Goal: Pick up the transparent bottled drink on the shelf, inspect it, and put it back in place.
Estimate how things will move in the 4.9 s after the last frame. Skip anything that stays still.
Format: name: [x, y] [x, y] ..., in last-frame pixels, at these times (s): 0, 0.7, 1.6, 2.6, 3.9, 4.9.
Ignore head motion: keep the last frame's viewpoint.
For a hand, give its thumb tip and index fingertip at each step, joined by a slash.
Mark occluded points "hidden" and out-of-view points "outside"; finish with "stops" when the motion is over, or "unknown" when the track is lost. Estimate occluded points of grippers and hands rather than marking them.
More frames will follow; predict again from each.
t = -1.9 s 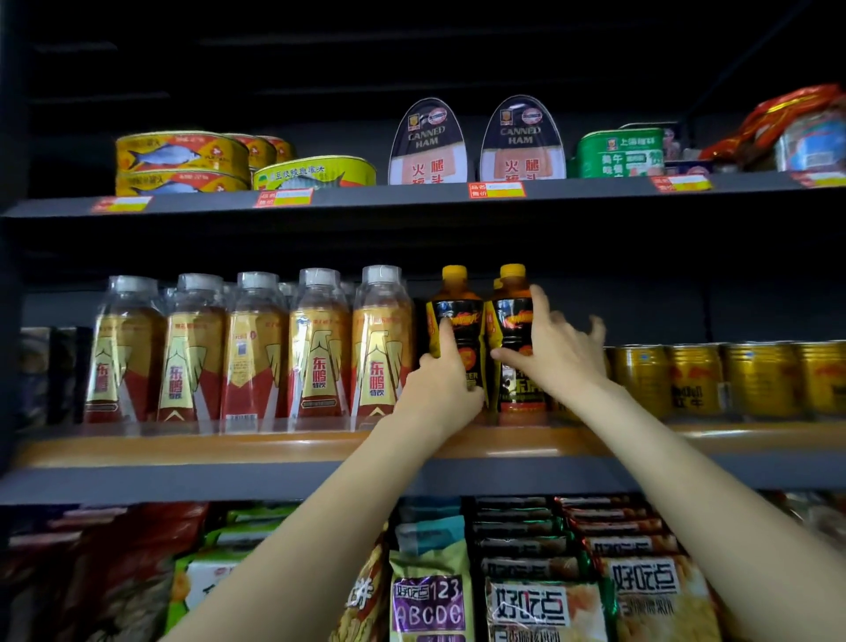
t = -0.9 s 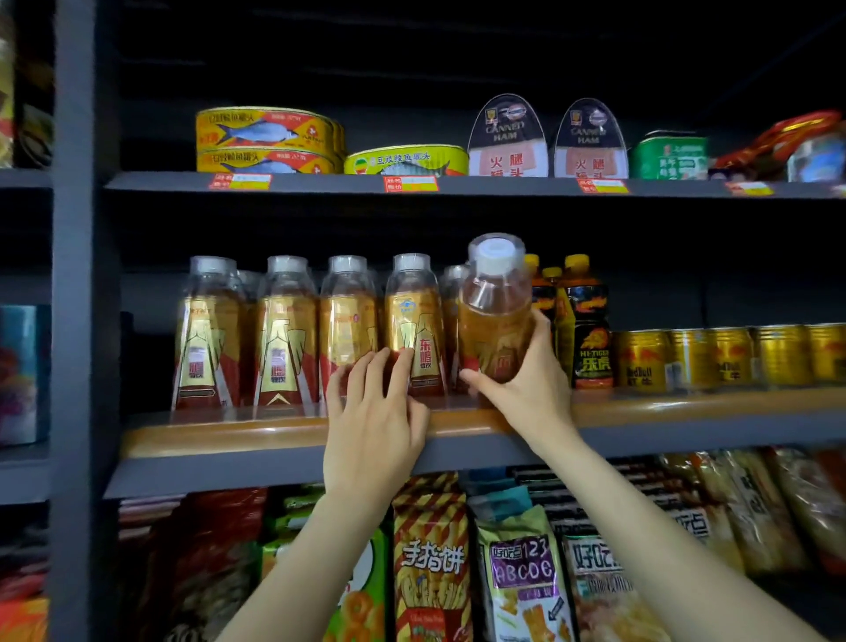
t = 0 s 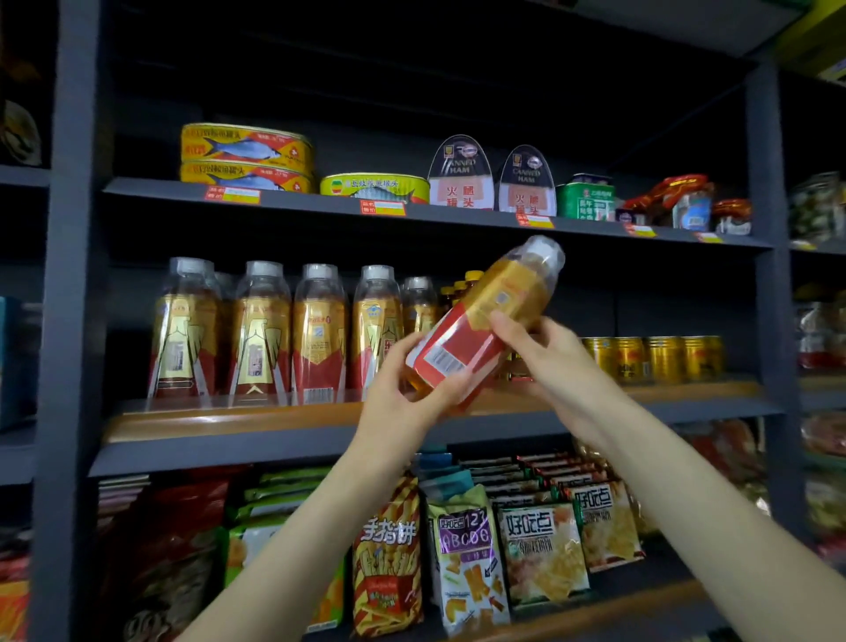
clear drink bottle with gold and red label: [484, 324] [478, 358] [490, 371] [506, 332] [674, 341] [766, 317]
left hand: [475, 379]/[442, 332] [459, 407]/[458, 309] [457, 412]/[451, 389] [499, 421]/[490, 369] [543, 357]/[547, 335] [692, 364]/[662, 341]
right hand: [489, 311]/[487, 323] [522, 316]/[487, 349] [504, 325]/[512, 341] [496, 300]/[516, 274] [649, 339]/[693, 282] [749, 316]/[779, 297]

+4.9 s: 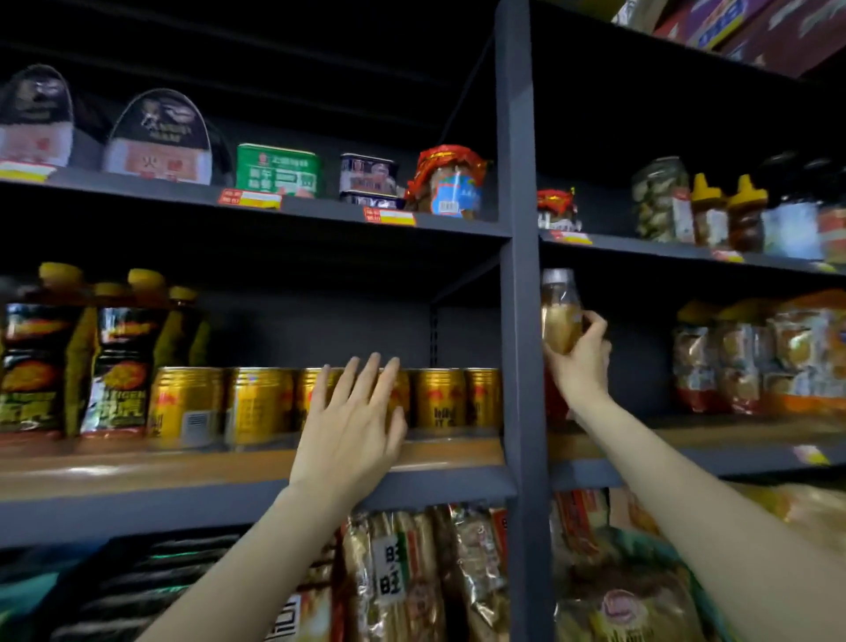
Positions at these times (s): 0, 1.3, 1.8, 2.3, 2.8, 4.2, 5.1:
clear drink bottle with gold and red label: [560, 342] hidden hidden hidden [548, 361] stops
clear drink bottle with gold and red label: outside outside [7, 373] outside outside outside outside
left hand: [397, 409]/[385, 373] outside outside outside outside outside outside
right hand: [535, 339]/[582, 314] outside outside outside outside outside outside

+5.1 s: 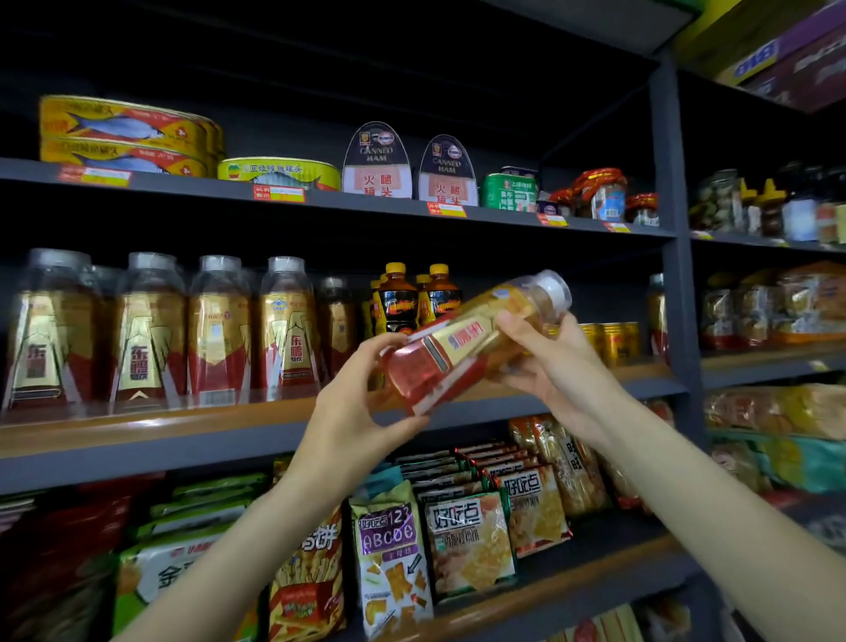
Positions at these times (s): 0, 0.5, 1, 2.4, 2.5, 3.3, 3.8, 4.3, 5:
clear drink bottle with gold and red label: [476, 342] [473, 347] [495, 367] [704, 311] [697, 313] [704, 315] stops
clear drink bottle with gold and red label: [336, 328] [336, 328] [336, 328] [336, 328] [336, 328] [336, 328] [336, 328] [341, 339] [356, 323]
left hand: [437, 417]/[416, 335] [448, 416]/[426, 346] [480, 395]/[463, 343] [639, 336]/[615, 316] [634, 335]/[617, 310] [563, 330]/[546, 305] [304, 342]/[284, 291] [302, 344]/[290, 292] [300, 338]/[291, 287]
right hand: [498, 324]/[510, 302] [496, 338]/[514, 292] [539, 356]/[511, 373] [693, 303]/[717, 281] [691, 304]/[710, 285] [654, 303]/[658, 279] [401, 338]/[410, 295] [334, 326]/[330, 269] [335, 333]/[343, 249]

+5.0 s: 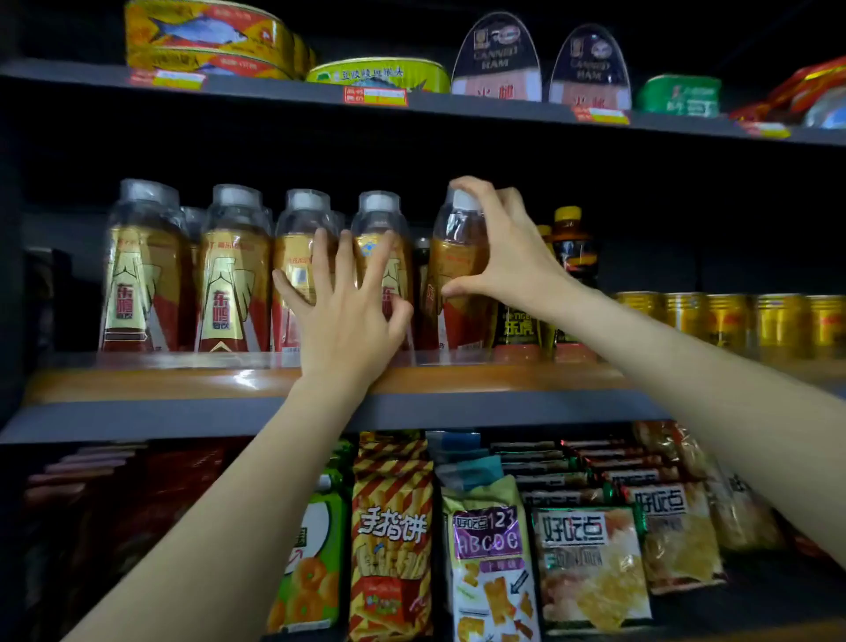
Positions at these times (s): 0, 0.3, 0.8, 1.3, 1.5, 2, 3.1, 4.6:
clear drink bottle with gold and red label: [461, 275] [569, 217] [591, 249] [542, 255] [574, 236] [564, 257] [626, 270] outside
left hand: [393, 292]/[385, 228] [394, 287]/[377, 227] [540, 273]/[486, 252] [565, 289]/[509, 144] [515, 261]/[480, 195] [578, 280]/[567, 176] [536, 340]/[509, 281] outside
right hand: [434, 287]/[450, 178] [559, 226]/[644, 96] [643, 225]/[690, 202] [605, 240]/[576, 252] [633, 215]/[645, 209] [635, 233]/[612, 256] [679, 253]/[687, 193] outside

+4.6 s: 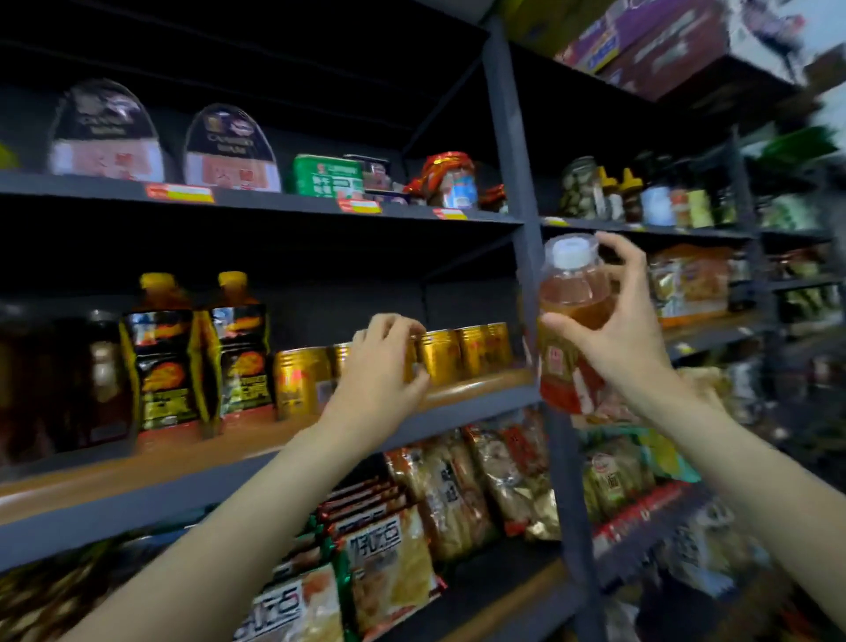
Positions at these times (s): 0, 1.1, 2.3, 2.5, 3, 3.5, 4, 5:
clear drink bottle with gold and red label: [576, 327] [589, 305] hidden hidden hidden hidden hidden hidden
clear drink bottle with gold and red label: [103, 375] [103, 375] [103, 375] [103, 375] [116, 389] [84, 382] [42, 332] [75, 353]
left hand: [423, 360]/[425, 321] [545, 316]/[519, 280] outside outside outside outside outside outside
right hand: [538, 313]/[588, 234] [580, 288]/[600, 263] outside/[25, 274] [26, 336]/[80, 275] [74, 348]/[100, 304] [13, 351]/[67, 279] [62, 273]/[155, 235] [62, 299]/[185, 267]

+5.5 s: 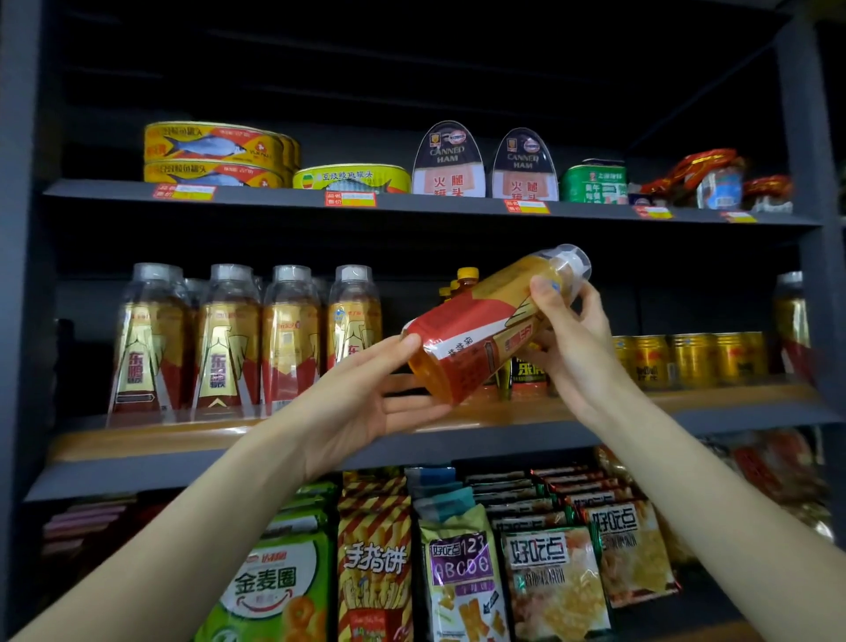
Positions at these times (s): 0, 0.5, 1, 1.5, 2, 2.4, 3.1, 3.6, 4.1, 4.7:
clear drink bottle with gold and red label: [496, 326] [496, 345] [530, 309] [507, 309] [444, 304] [405, 336] [414, 339] [414, 343] [411, 344] [451, 320]
left hand: [425, 342]/[443, 335] [460, 425]/[449, 360] [449, 395]/[449, 347] [365, 352]/[356, 307] [348, 375]/[349, 327] [347, 371]/[353, 323] [342, 370]/[348, 325] [345, 371]/[356, 327] [344, 372]/[357, 331] [481, 376]/[470, 346]
right hand: [536, 286]/[544, 271] [507, 331]/[545, 282] [491, 372]/[543, 257] [521, 302]/[556, 233] [445, 281]/[505, 217] [382, 334]/[411, 254] [409, 349]/[416, 263] [418, 319]/[399, 270] [411, 331]/[387, 290] [676, 335]/[669, 304]

